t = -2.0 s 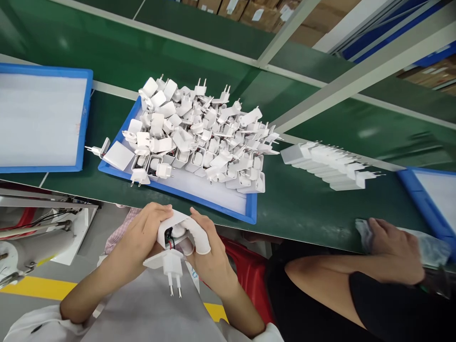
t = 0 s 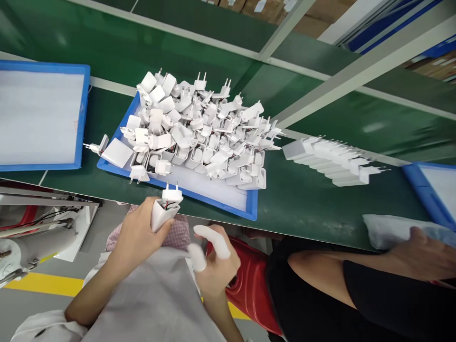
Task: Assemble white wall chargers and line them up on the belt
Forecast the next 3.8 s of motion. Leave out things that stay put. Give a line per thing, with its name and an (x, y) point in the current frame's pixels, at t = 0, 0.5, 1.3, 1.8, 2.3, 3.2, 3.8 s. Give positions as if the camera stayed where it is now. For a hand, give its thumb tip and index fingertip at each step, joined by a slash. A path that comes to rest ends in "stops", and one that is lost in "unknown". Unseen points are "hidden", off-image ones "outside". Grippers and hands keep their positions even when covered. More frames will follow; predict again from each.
white wall charger: (165, 210) (179, 223) (180, 249) (171, 209) (165, 205) stops
left hand: (168, 216)/(162, 206) (167, 226)/(175, 215) (184, 255)/(180, 244) (168, 213)/(167, 212) (160, 196)/(169, 197) (165, 203)/(171, 203) (164, 201)/(170, 202)
right hand: (195, 237)/(195, 235) (190, 225)/(193, 227) (195, 268)/(190, 244) (173, 217)/(173, 203) (167, 211)/(166, 196) (170, 207)/(171, 203) (170, 208)/(172, 204)

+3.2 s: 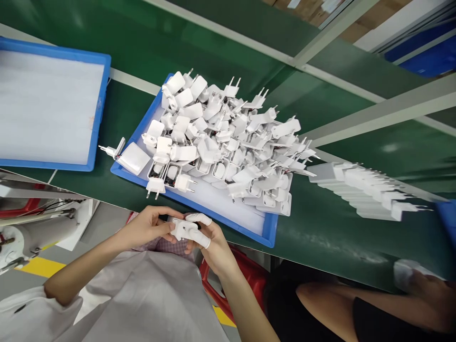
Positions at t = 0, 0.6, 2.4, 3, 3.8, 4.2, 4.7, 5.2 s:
white wall charger: (180, 228) (179, 226) (175, 231) (180, 223) (192, 244) (208, 268) (218, 263) (219, 253)
left hand: (182, 224)/(186, 219) (182, 221)/(185, 219) (180, 215)/(177, 219) (179, 238)/(170, 206) (189, 256)/(189, 219) (205, 290)/(203, 245) (213, 274)/(228, 249) (217, 262)/(221, 235)
right hand: (187, 228)/(186, 220) (186, 227)/(187, 220) (170, 248)/(175, 234) (186, 235)/(187, 217) (191, 242)/(188, 228) (218, 253)/(209, 245) (238, 237)/(221, 234) (248, 227)/(238, 237)

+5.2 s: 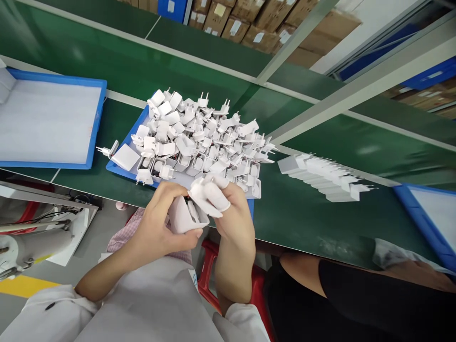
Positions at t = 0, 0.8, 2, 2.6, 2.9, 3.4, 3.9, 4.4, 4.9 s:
white wall charger: (190, 210) (176, 200) (175, 225) (169, 204) (163, 205) (163, 205) (165, 206) (159, 205) (159, 203)
left hand: (191, 223)/(191, 198) (180, 203)/(177, 188) (182, 227)/(177, 212) (170, 213)/(169, 191) (157, 196)/(165, 198) (161, 194)/(163, 199) (161, 197)/(166, 199) (157, 200)/(161, 197) unknown
right hand: (201, 181)/(202, 197) (188, 195)/(185, 176) (186, 241)/(176, 231) (170, 209)/(165, 201) (165, 207)/(159, 203) (173, 203)/(173, 198) (170, 203)/(171, 203) (167, 202)/(166, 201) (164, 207)/(162, 195)

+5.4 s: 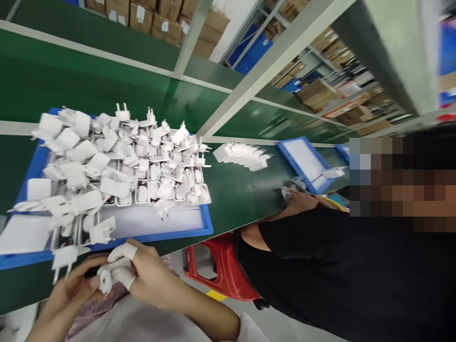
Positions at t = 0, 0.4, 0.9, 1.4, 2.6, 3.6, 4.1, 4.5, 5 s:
white wall charger: (107, 277) (109, 275) (112, 278) (111, 273) (212, 157) stops
white wall charger: (202, 195) (202, 195) (202, 195) (202, 195) (202, 195) (202, 195) (200, 195) (215, 239) outside
left hand: (100, 271)/(105, 261) (101, 272)/(108, 266) (101, 274)/(110, 266) (93, 281)/(109, 264) (80, 289)/(94, 271) (77, 296)/(94, 272) (106, 295)/(116, 274) (137, 299)/(144, 276) outside/(153, 337)
right hand: (117, 271)/(106, 265) (117, 272)/(107, 267) (117, 270)/(113, 271) (119, 279)/(110, 277) (212, 156)/(218, 152) (225, 163)/(225, 164) (198, 202)/(209, 184) (217, 247)/(229, 232) outside

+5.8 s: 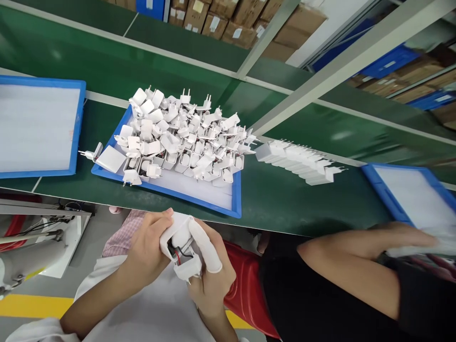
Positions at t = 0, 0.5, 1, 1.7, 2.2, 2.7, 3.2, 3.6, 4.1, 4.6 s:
white wall charger: (180, 244) (177, 243) (178, 239) (174, 237) (165, 230) (169, 243) (181, 228) (165, 200) (168, 205) (165, 212)
left hand: (177, 237)/(174, 223) (168, 230)/(177, 225) (167, 224)/(178, 222) (162, 232)/(178, 222) (170, 234)/(170, 219) (172, 241)/(173, 223) (171, 232)/(173, 217) (165, 209)/(163, 197) (161, 209)/(167, 199) (158, 217)/(150, 202)
right hand: (185, 253)/(192, 224) (198, 228)/(190, 228) (198, 226)/(190, 224) (192, 217)/(186, 222) (177, 231)/(173, 220) (181, 242)/(170, 227) (177, 226)/(180, 202) (168, 201)/(170, 201) (171, 200)/(174, 203) (169, 220)/(171, 212)

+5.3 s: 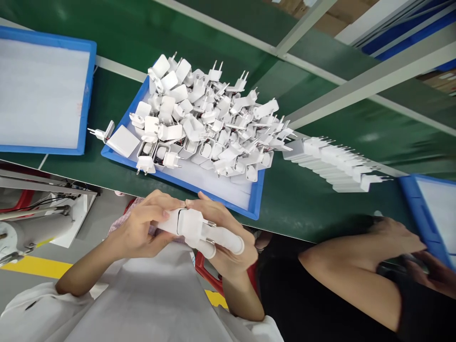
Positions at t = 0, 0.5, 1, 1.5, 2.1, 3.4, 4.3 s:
white wall charger: (181, 223) (168, 195) (172, 195) (175, 192) (171, 193) (380, 186) outside
left hand: (178, 229)/(173, 221) (161, 198)/(165, 191) (170, 189)/(173, 192) (169, 187)/(175, 189) (164, 181)/(171, 188) unknown
right hand: (188, 235)/(189, 221) (168, 204)/(168, 191) (183, 198)/(179, 193) (182, 194)/(182, 198) (185, 199)/(178, 201) (371, 175)/(392, 180) (306, 187)/(315, 179)

